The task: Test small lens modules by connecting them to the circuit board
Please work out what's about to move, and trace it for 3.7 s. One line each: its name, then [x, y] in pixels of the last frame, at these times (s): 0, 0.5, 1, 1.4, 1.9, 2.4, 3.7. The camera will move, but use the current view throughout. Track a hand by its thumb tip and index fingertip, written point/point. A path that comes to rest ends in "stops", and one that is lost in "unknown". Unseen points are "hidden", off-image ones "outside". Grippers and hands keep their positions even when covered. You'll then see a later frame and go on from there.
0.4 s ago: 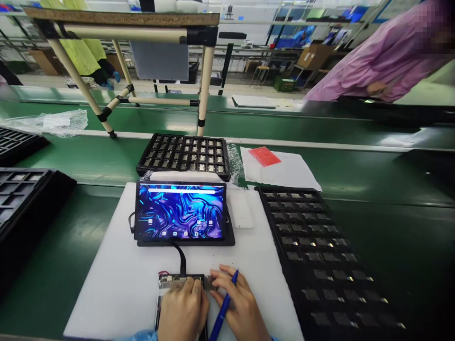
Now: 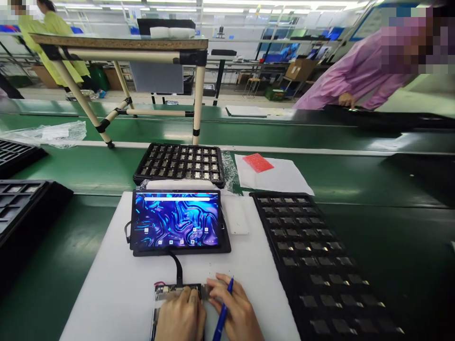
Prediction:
blue pen: [223, 312] [245, 331] outside [273, 338] [278, 333] outside outside
small dark circuit module: [205, 292] [210, 309] [215, 330] [212, 334] [220, 329] [219, 321] [218, 324]
left hand: [189, 296]/[197, 304] [203, 323]/[208, 307] [208, 327]/[207, 334] [200, 327]/[202, 334] [213, 323]/[224, 309] outside/[225, 334] [156, 281]/[161, 275]
right hand: [217, 293]/[210, 299] [218, 324]/[233, 337] [223, 327]/outside [249, 302]/[259, 325] [280, 327]/[261, 301] [233, 310]/outside [233, 335]/[231, 330]

